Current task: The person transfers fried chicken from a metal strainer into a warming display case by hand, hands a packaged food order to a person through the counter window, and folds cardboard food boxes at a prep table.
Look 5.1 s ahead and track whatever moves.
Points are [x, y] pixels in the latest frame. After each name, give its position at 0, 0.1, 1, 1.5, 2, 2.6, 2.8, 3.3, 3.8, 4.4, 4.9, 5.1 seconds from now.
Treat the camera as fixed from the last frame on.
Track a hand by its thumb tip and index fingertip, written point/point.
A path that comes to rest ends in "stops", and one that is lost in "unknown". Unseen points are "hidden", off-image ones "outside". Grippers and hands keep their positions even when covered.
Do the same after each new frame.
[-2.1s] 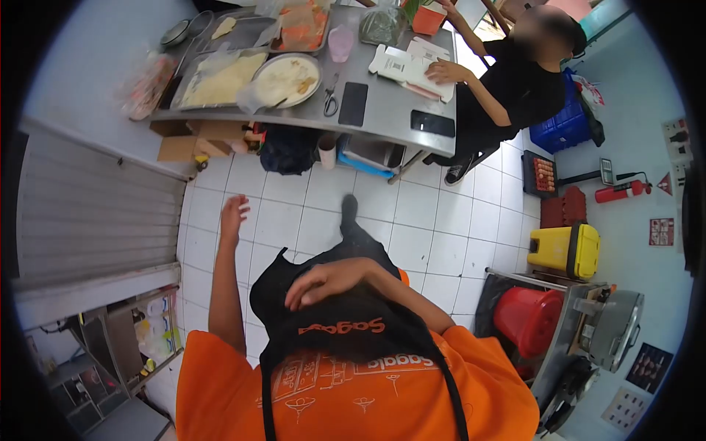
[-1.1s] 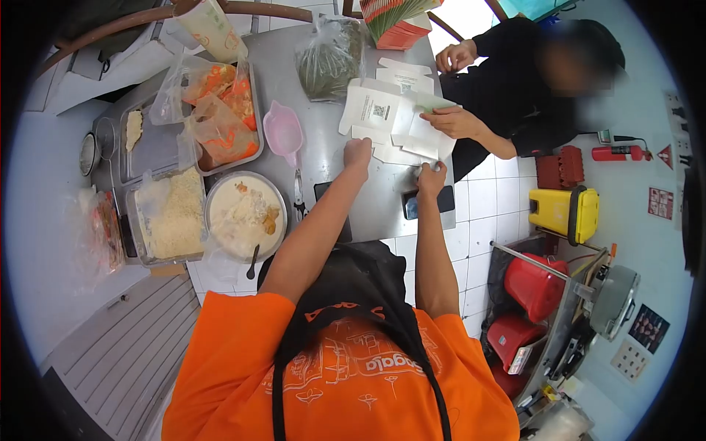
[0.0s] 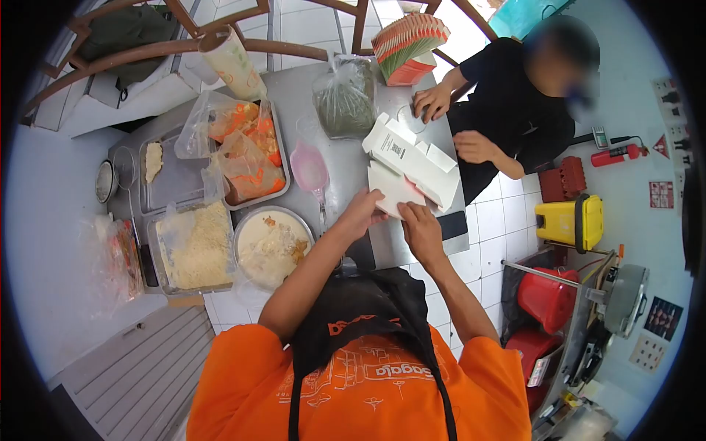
stack of flat cardboard box blanks: [399, 187] [399, 190] [400, 329] [356, 335] [392, 291] [423, 326] [410, 321] [420, 322] [421, 358] [425, 371] [415, 376] [413, 382]
left hand: [382, 190]/[385, 190] [360, 184]/[379, 192] [402, 236]/[412, 245] [326, 255]/[331, 253] [328, 235]/[335, 228] [414, 331]/[408, 322] [404, 323]/[400, 322] [384, 326]/[387, 310] [379, 371]/[386, 365] [365, 367]/[388, 372] [385, 358]/[397, 361] [389, 355]/[389, 350]
right hand: [406, 221]/[403, 206] [408, 226]/[406, 211] [447, 289]/[430, 313] [373, 350]/[372, 352] [442, 267]/[436, 259] [445, 303]/[445, 314] [436, 303]/[439, 310] [480, 323]/[459, 312] [471, 337]/[439, 349] [465, 339]/[439, 360] [424, 339]/[415, 353] [422, 347]/[408, 341]

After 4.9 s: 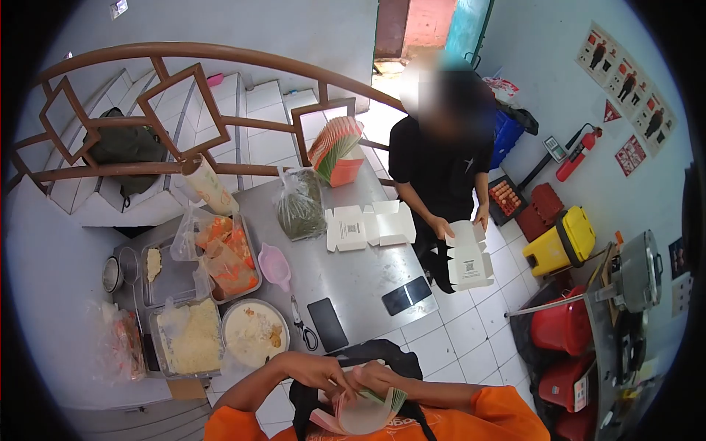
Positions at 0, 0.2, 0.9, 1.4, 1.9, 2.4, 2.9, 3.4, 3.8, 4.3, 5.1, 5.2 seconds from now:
stack of flat cardboard box blanks: [360, 408] [358, 414] [374, 296] [347, 300] [345, 301] [347, 295] [362, 288] [367, 320] [354, 322] [358, 337] [335, 300] [336, 301]
left hand: [337, 399]/[351, 402] [341, 397]/[344, 394] [347, 327]/[366, 329] [363, 353]/[363, 331] [363, 347]/[360, 333] [359, 333]/[359, 326] [286, 303]/[298, 298] [302, 277]/[322, 282] [296, 292]/[316, 298] [314, 313]/[333, 316] [309, 300]/[320, 300] [314, 307]/[321, 306]
right hand: [354, 368]/[361, 390] [351, 374]/[347, 376] [421, 294]/[406, 297] [371, 318]/[366, 318] [372, 319]/[371, 325] [365, 336]/[360, 322] [393, 305]/[394, 289] [396, 277]/[384, 267] [387, 290]/[383, 288] [371, 284]/[365, 298] [354, 340]/[347, 335] [355, 347]/[347, 339]

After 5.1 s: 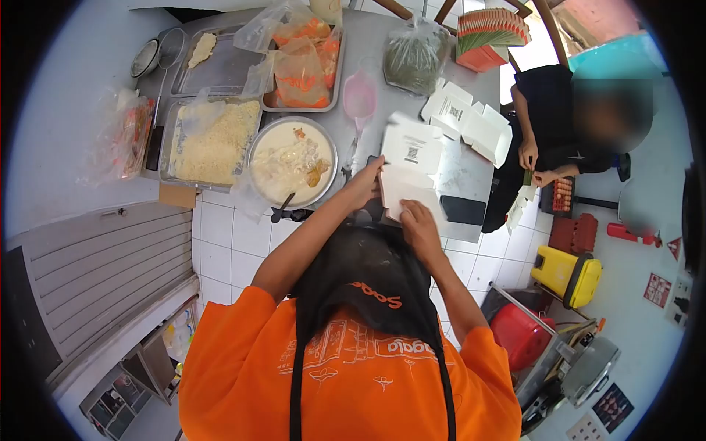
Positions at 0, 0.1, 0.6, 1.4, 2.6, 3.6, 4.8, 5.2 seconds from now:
stack of flat cardboard box blanks: [410, 173] [408, 174] [401, 172] [401, 173] [402, 165] [398, 165] [405, 152] [413, 159]
printed cardboard food box: hidden hidden hidden hidden hidden hidden [401, 211] [455, 264]
left hand: [383, 157]/[388, 162] [383, 167]/[385, 168] [374, 185]/[371, 180] [376, 197]/[372, 180] [376, 210]/[392, 196] [372, 213]/[397, 199] [405, 195]/[408, 186] [482, 251]/[479, 246]
right hand: [404, 226]/[403, 219] [396, 232]/[396, 221] [397, 233]/[401, 215] [392, 240]/[399, 217] [402, 240]/[404, 216] [404, 232]/[402, 213] [418, 206]/[424, 194] [474, 265]/[500, 253]

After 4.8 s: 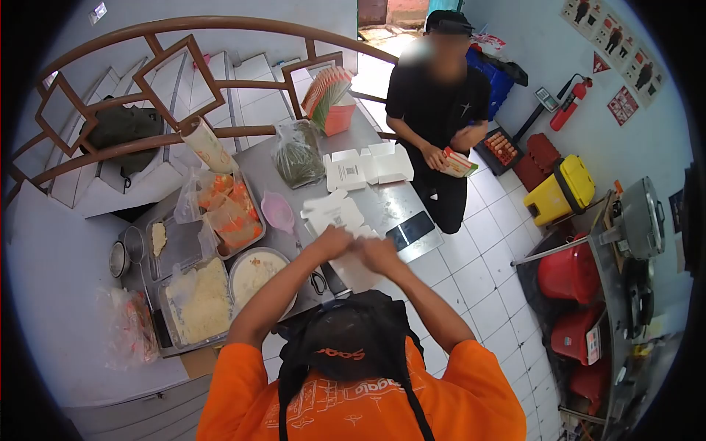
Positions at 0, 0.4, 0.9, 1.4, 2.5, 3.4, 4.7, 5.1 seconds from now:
printed cardboard food box: [355, 265] [352, 250] [347, 259] [345, 248] [307, 369] [342, 317] [348, 287] [360, 288]
left hand: [350, 252]/[349, 245] [356, 227]/[367, 229] [332, 213]/[332, 213] [360, 271]/[359, 267] [342, 401]/[353, 384] [358, 330]/[362, 319] [368, 330]/[374, 317] [357, 324]/[366, 317]
right hand: [360, 251]/[360, 240] [362, 240]/[378, 219] [358, 243]/[348, 220] [370, 264]/[374, 256] [342, 392]/[351, 389] [369, 334]/[369, 328] [364, 325]/[370, 323] [396, 319]/[403, 299]

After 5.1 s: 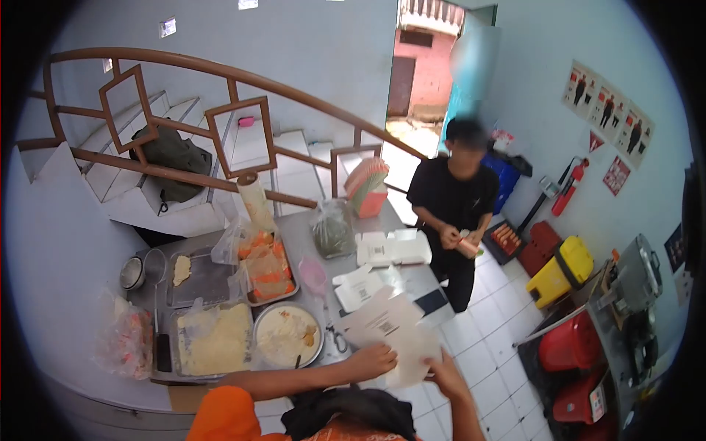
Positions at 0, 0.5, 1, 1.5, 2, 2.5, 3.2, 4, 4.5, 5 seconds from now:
printed cardboard food box: [392, 336] [358, 314] [347, 325] [355, 319] [336, 316] [356, 320] [349, 364] [329, 366] [322, 368] [334, 348]
left hand: [384, 369]/[394, 363] [384, 327]/[385, 322] [379, 338]/[376, 332] [385, 336]/[386, 332] [365, 339]/[364, 327] [393, 363]/[391, 338] [369, 384]/[365, 373] [364, 368]/[362, 359] [357, 364]/[357, 356] [357, 354]/[358, 348]
right hand: [424, 359]/[427, 347] [400, 358]/[397, 338] [398, 334]/[403, 330] [397, 334]/[401, 328] [394, 337]/[394, 329] [393, 339]/[397, 335] [377, 375]/[382, 377] [370, 361]/[373, 357] [368, 365]/[369, 361] [369, 359]/[370, 353]

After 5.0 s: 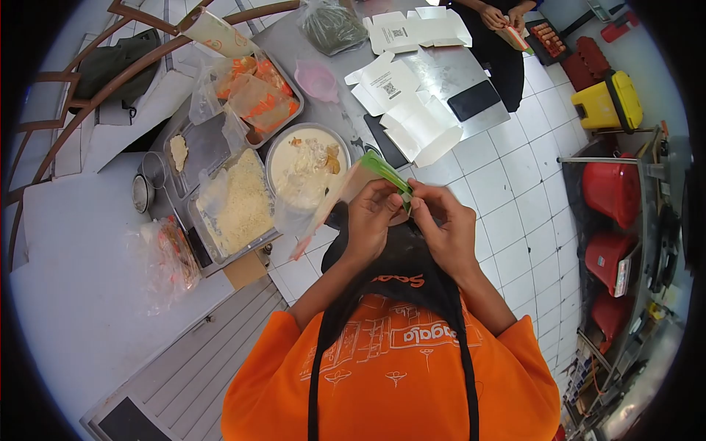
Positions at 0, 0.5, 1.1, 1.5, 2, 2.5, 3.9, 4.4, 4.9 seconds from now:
printed cardboard food box: [359, 193] [356, 184] [429, 173] [434, 191] [439, 210] [432, 217] [407, 188] [401, 174] [419, 183]
left hand: [395, 197]/[395, 182] [411, 211]/[410, 194] [398, 138]/[388, 106] [422, 150]/[425, 138] [432, 170]/[429, 128] [435, 179]/[432, 153] [425, 185]/[423, 175] [417, 177]/[414, 159] [429, 213]/[431, 169]
right hand: [414, 206]/[414, 195] [409, 213]/[429, 162] [470, 143]/[472, 127] [466, 151]/[457, 142] [458, 163]/[470, 129] [453, 180]/[460, 150] [440, 187]/[443, 180] [435, 192]/[439, 174] [438, 185]/[446, 171]

